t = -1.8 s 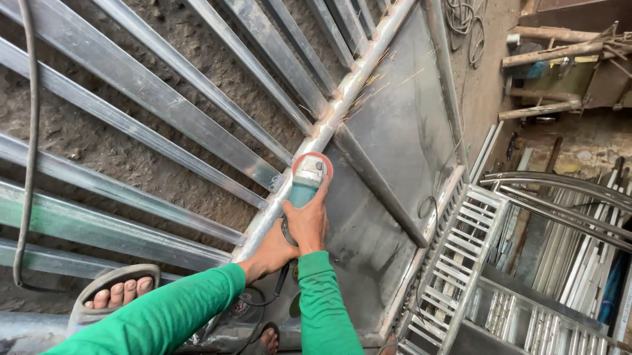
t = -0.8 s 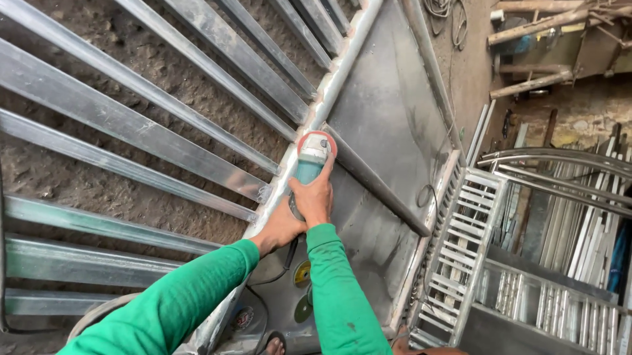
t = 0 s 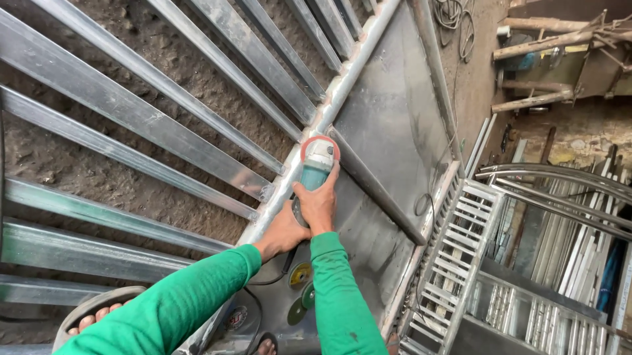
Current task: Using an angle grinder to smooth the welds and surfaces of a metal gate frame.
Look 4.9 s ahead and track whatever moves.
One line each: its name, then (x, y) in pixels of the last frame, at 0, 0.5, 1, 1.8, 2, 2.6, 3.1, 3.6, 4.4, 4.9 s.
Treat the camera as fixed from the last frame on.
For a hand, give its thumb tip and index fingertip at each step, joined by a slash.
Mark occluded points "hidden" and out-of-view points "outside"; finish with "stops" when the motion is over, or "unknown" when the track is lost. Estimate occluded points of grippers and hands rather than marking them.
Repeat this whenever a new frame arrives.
teal angle grinder with red disc: (314, 175) (315, 167) (312, 167) (367, 191) (438, 205) (387, 194) (351, 171) (339, 170) (360, 163) (359, 160)
left hand: (331, 233)/(312, 207) (335, 222)/(329, 209) (334, 221)/(318, 213) (346, 255)/(331, 215) (404, 269)/(394, 213) (249, 199)/(250, 166) (122, 115)/(154, 71) (116, 99)/(131, 70) (71, 109)/(136, 46) (49, 117)/(119, 47)
right hand: (295, 182)/(338, 161) (298, 176)/(340, 150) (293, 178)/(336, 148) (343, 189)/(387, 192) (411, 190)/(446, 199) (373, 196)/(400, 184) (344, 173)/(365, 166) (332, 171)/(350, 160) (353, 165)/(364, 160) (356, 160)/(361, 157)

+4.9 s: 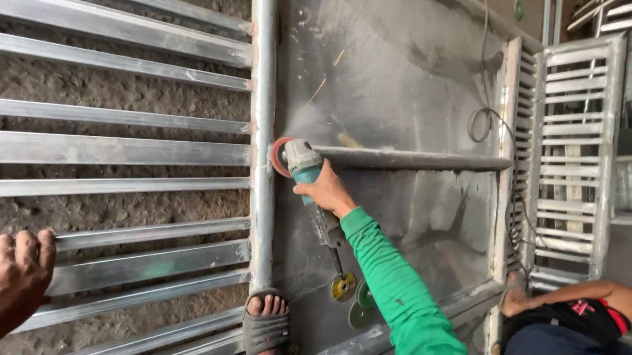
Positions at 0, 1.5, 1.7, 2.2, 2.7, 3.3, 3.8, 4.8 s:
teal angle grinder with red disc: (308, 177) (311, 167) (311, 175) (305, 191) (301, 193) (302, 189) (314, 178) (331, 157)
left hand: (48, 299)/(42, 229) (56, 295)/(49, 231) (55, 285)/(49, 230) (40, 268)/(41, 233) (37, 257)/(37, 230) (38, 255)/(41, 228) (45, 256)/(44, 229) (45, 264)/(47, 228)
right hand: (296, 188)/(315, 166) (300, 180)/(319, 154) (297, 189)/(322, 161) (290, 199)/(319, 170) (289, 200)/(314, 169) (289, 197)/(316, 166) (300, 190)/(324, 165) (316, 160)/(316, 152)

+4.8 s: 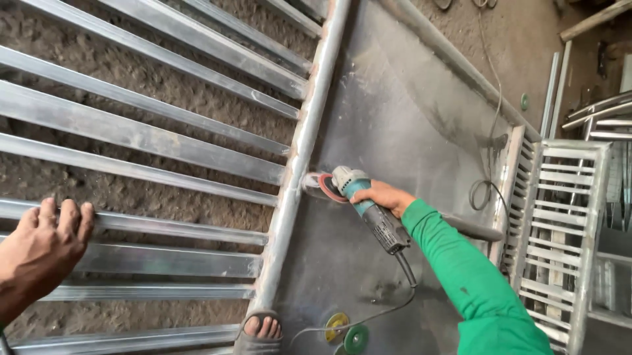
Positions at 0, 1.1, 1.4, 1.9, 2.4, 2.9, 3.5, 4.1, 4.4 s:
teal angle grinder with red disc: (363, 200) (338, 223) (321, 225) (312, 211) (311, 206) (292, 218) (289, 209) (294, 203) (290, 199)
left hand: (69, 237)/(85, 202) (78, 229)/(81, 205) (280, 306)/(273, 279) (363, 261)/(319, 235) (354, 262)/(329, 230) (322, 272)/(303, 237) (313, 261)/(305, 232) (318, 255)/(311, 230) (312, 252)/(305, 225)
right hand: (351, 200)/(348, 192) (325, 234)/(352, 207) (307, 237)/(337, 204) (301, 226)/(326, 188) (298, 220)/(327, 180) (276, 229)/(311, 188) (271, 221)/(307, 182) (274, 215)/(311, 174) (269, 211)/(309, 172)

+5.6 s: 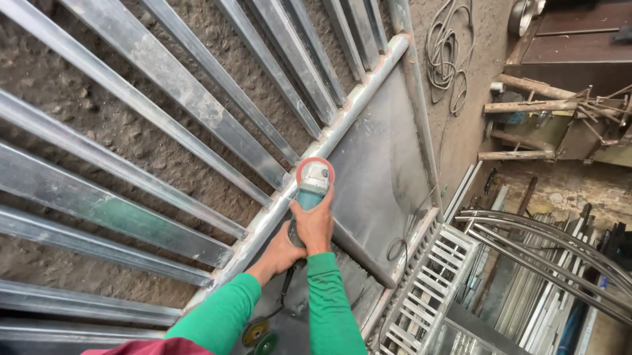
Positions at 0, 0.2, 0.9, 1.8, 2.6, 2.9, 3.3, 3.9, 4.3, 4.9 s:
teal angle grinder with red disc: (309, 199) (306, 198) (311, 194) (304, 204) (309, 199) (340, 219) (389, 240) (333, 164) (326, 164) (328, 158)
left hand: (319, 256)/(307, 228) (315, 254)/(301, 225) (324, 250)/(313, 225) (314, 262)/(300, 237) (324, 261)/(315, 239) (334, 287)/(322, 248) (313, 292)/(318, 243) (130, 105)/(171, 12) (133, 102)/outside (145, 100)/outside
right hand: (292, 201)/(332, 186) (290, 198)/(330, 183) (294, 196)/(335, 179) (286, 204)/(326, 188) (296, 202)/(334, 184) (320, 216)/(366, 209) (376, 231)/(402, 227) (320, 160)/(355, 157) (315, 159)/(348, 156) (316, 153)/(348, 150)

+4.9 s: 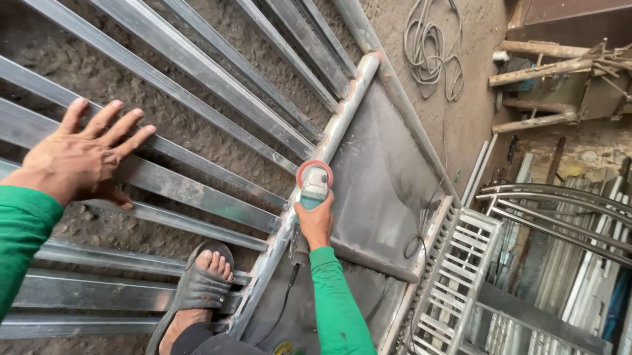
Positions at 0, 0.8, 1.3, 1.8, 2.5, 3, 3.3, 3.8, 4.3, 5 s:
teal angle grinder with red disc: (310, 203) (317, 203) (315, 204) (318, 196) (327, 179) (327, 174) (325, 181) (323, 188) (325, 183) (331, 178)
left hand: (134, 211)/(153, 128) (132, 208)/(152, 123) (134, 207)/(152, 123) (134, 207)/(154, 122) (134, 209)/(154, 121) (136, 209)/(154, 122) (134, 211)/(153, 124) (132, 210)/(146, 122) (132, 212)/(143, 124) (129, 211)/(136, 123)
right hand: (297, 203)/(329, 190) (304, 205)/(338, 193) (302, 204)/(337, 191) (306, 196)/(340, 184) (316, 179)/(348, 169) (315, 174)/(347, 163) (312, 181)/(345, 169) (309, 188)/(345, 177) (313, 183)/(347, 170) (317, 179)/(352, 166)

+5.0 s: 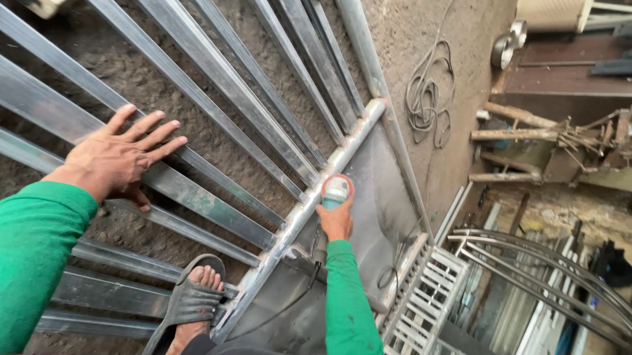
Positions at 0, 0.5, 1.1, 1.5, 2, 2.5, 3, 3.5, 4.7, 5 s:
teal angle grinder with red disc: (331, 206) (334, 197) (335, 189) (338, 188) (340, 188) (336, 196) (336, 195) (351, 181) (343, 160) (339, 156)
left hand: (148, 214)/(185, 139) (148, 214)/(191, 137) (152, 213)/(197, 138) (148, 211)/(196, 136) (151, 214)/(197, 138) (153, 216)/(199, 141) (152, 217)/(200, 143) (150, 209)/(208, 139) (358, 194)/(331, 189) (341, 185)/(324, 173)
right hand: (318, 206)/(351, 198) (322, 195)/(355, 190) (325, 188)/(354, 182) (327, 188)/(357, 182) (331, 189)/(362, 177) (325, 198)/(356, 189) (326, 195)/(354, 188) (341, 183)/(367, 174) (341, 154)/(350, 157) (342, 146)/(350, 159)

